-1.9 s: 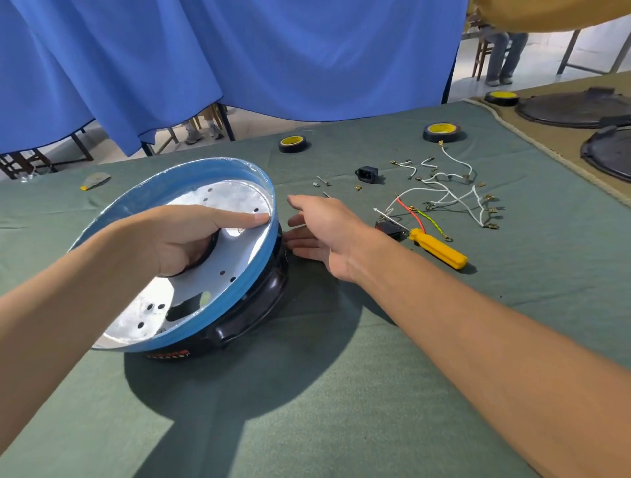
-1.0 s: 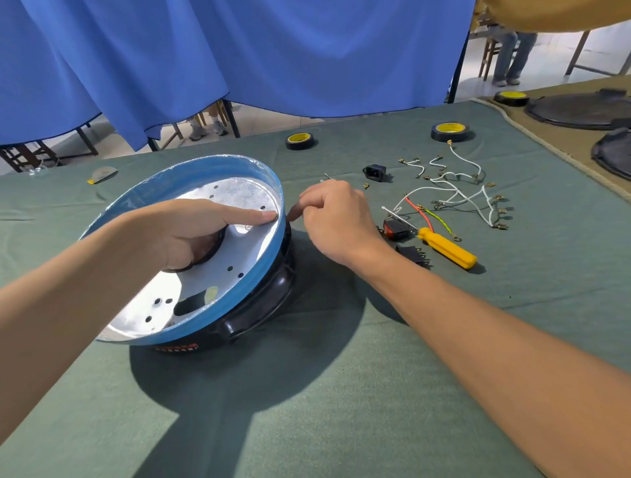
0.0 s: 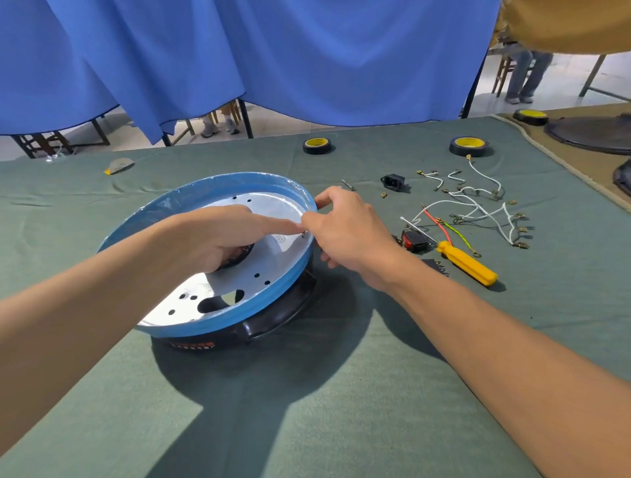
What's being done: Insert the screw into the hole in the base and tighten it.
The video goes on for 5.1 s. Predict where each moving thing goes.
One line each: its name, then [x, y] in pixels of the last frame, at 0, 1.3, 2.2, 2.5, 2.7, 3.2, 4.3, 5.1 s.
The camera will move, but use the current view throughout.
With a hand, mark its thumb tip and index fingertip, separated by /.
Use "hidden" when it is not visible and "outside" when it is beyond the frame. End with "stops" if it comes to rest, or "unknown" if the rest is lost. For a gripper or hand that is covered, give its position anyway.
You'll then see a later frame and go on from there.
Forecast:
round blue and black cooker base: [211, 260] [212, 257] [211, 257] [208, 255] [203, 251] [202, 249] [203, 245] [206, 263]
small metal screw: [304, 234] [301, 231] [301, 229] [296, 222] [292, 215] hidden hidden hidden
left hand: [307, 225]/[275, 245] [304, 231]/[292, 239] [298, 229]/[280, 248] [297, 225]/[288, 249] [293, 217]/[287, 240] [292, 215]/[268, 235] [294, 210]/[269, 231] [300, 223]/[254, 250]
right hand: [301, 213]/[305, 211] [299, 192]/[287, 211] [288, 225]/[295, 214] [276, 213]/[286, 212] [292, 176]/[281, 204] [286, 235]/[276, 232] [290, 223]/[271, 240] [290, 222]/[257, 238]

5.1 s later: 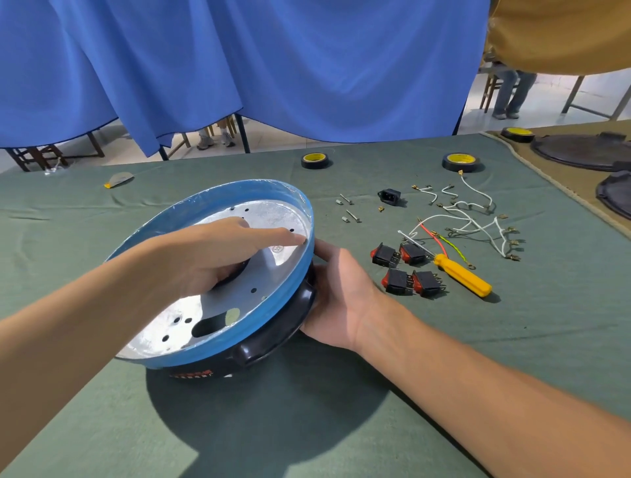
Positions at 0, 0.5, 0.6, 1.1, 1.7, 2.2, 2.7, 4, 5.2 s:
round blue and black cooker base: [212, 277] [196, 274] [195, 273] [206, 270] [191, 271] [193, 266] [194, 267] [173, 234] [174, 241]
left hand: [304, 238]/[259, 264] [345, 264]/[295, 248] [324, 269]/[300, 256] [278, 233]/[278, 247] [281, 254]/[267, 264] [287, 263]/[271, 255] [285, 265]/[263, 265] [249, 244]/[268, 199] [242, 270]/[257, 171]
right hand: [293, 236]/[260, 252] [296, 231]/[271, 243] [295, 229]/[268, 242] [290, 241]/[266, 238] [289, 262]/[265, 248] [292, 265]/[272, 259] [296, 273]/[286, 268] [299, 203]/[266, 225] [284, 255]/[289, 246]

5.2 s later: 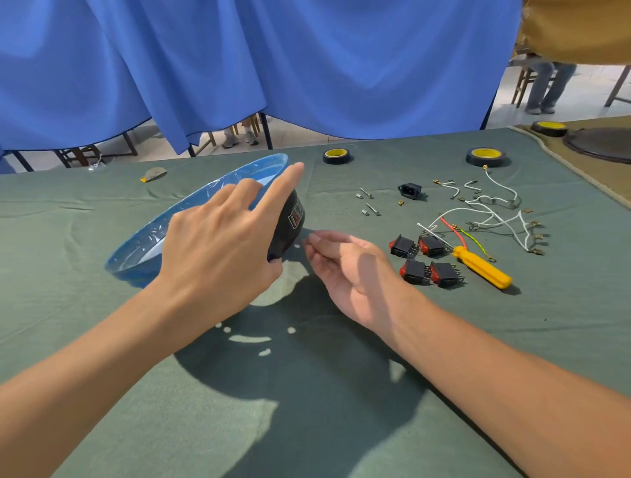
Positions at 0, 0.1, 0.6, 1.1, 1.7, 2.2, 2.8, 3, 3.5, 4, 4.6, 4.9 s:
round blue and black cooker base: [207, 225] [207, 224] [215, 218] [235, 174] [247, 183] [248, 184] [249, 184] [250, 185] [235, 170] [200, 228] [238, 274] [239, 274]
small silver sleeve nut: hidden hidden hidden [296, 145] [300, 117] [310, 110] [310, 113] [312, 109] hidden hidden hidden hidden
left hand: [266, 254]/[282, 162] [267, 253]/[279, 159] [280, 243]/[286, 158] [293, 159]/[255, 72] [292, 140]/[252, 62] [304, 136]/[266, 66] [306, 133]/[267, 62] [304, 136]/[267, 64] [306, 137]/[270, 51] [282, 283]/[292, 214] [325, 224]/[335, 221] [335, 243]/[346, 245]
right hand: [305, 243]/[310, 234] [302, 246]/[303, 233] [300, 238]/[303, 225] [303, 153]/[315, 133] [305, 119]/[316, 105] [312, 112]/[324, 99] [309, 119]/[305, 109] [315, 116]/[308, 106] [298, 122]/[300, 121] [322, 182]/[295, 222] [327, 240]/[318, 280] [325, 237]/[319, 279]

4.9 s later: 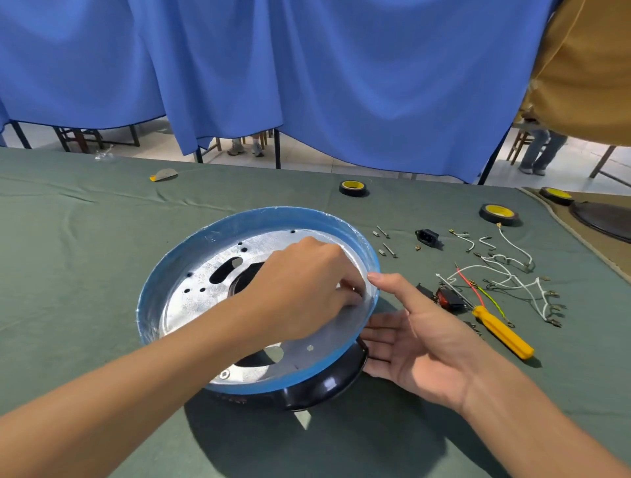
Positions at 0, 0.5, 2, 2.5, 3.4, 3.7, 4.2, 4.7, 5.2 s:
left hand: [364, 288]/[374, 291] [361, 283]/[365, 294] [338, 275]/[299, 295] [355, 280]/[357, 286] [356, 283]/[363, 288] [348, 274]/[359, 289] [358, 283]/[362, 298] [355, 282]/[361, 292] [354, 285]/[363, 287]
right hand: [361, 283]/[337, 320] [362, 281]/[338, 318] [364, 271]/[339, 319] [377, 281]/[343, 320] [378, 286]/[346, 322] [378, 287]/[346, 323] [377, 290]/[347, 323] stops

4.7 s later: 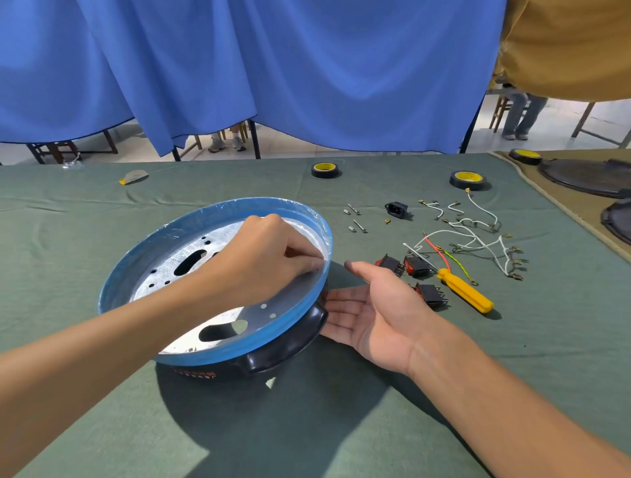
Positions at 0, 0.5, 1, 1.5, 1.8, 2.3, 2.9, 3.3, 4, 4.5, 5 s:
left hand: [316, 259]/[322, 267] [316, 261]/[324, 262] [322, 257]/[322, 265] [305, 258]/[321, 259] [313, 249]/[318, 256] [310, 245]/[320, 255] [301, 254]/[314, 265] [311, 256]/[319, 263] [337, 223]/[293, 274] [326, 257]/[298, 274] [315, 269]/[300, 270]
right hand: [338, 265]/[313, 300] [337, 266]/[314, 300] [336, 263]/[312, 297] [337, 255]/[309, 287] [338, 257]/[309, 287] [338, 263]/[315, 289] [321, 303]/[312, 296] [322, 302]/[312, 296] [316, 284]/[308, 290] [315, 284]/[308, 287] [310, 288]/[307, 286]

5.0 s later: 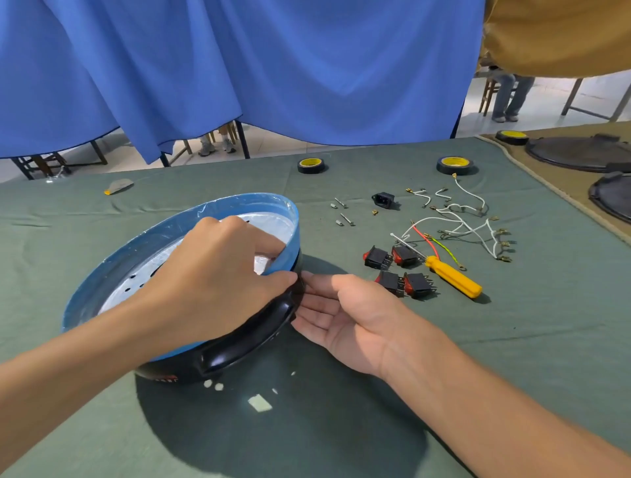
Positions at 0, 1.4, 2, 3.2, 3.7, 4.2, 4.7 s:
round blue and black cooker base: [185, 286] [211, 279] [222, 280] [234, 317] [227, 316] [214, 322] [212, 324]
small metal screw: hidden [300, 262] [305, 263] [299, 236] [293, 226] [283, 224] [285, 225]
left hand: [296, 267]/[282, 268] [274, 233]/[258, 255] [294, 243]/[289, 273] [296, 231]/[319, 242] [293, 219]/[319, 227] [281, 218]/[301, 222] [282, 222]/[302, 230]
right hand: [296, 286]/[292, 284] [301, 271]/[296, 294] [284, 261]/[294, 287] [285, 218]/[309, 251] [305, 211]/[309, 240] [294, 258]/[284, 264] [307, 266]/[302, 261]

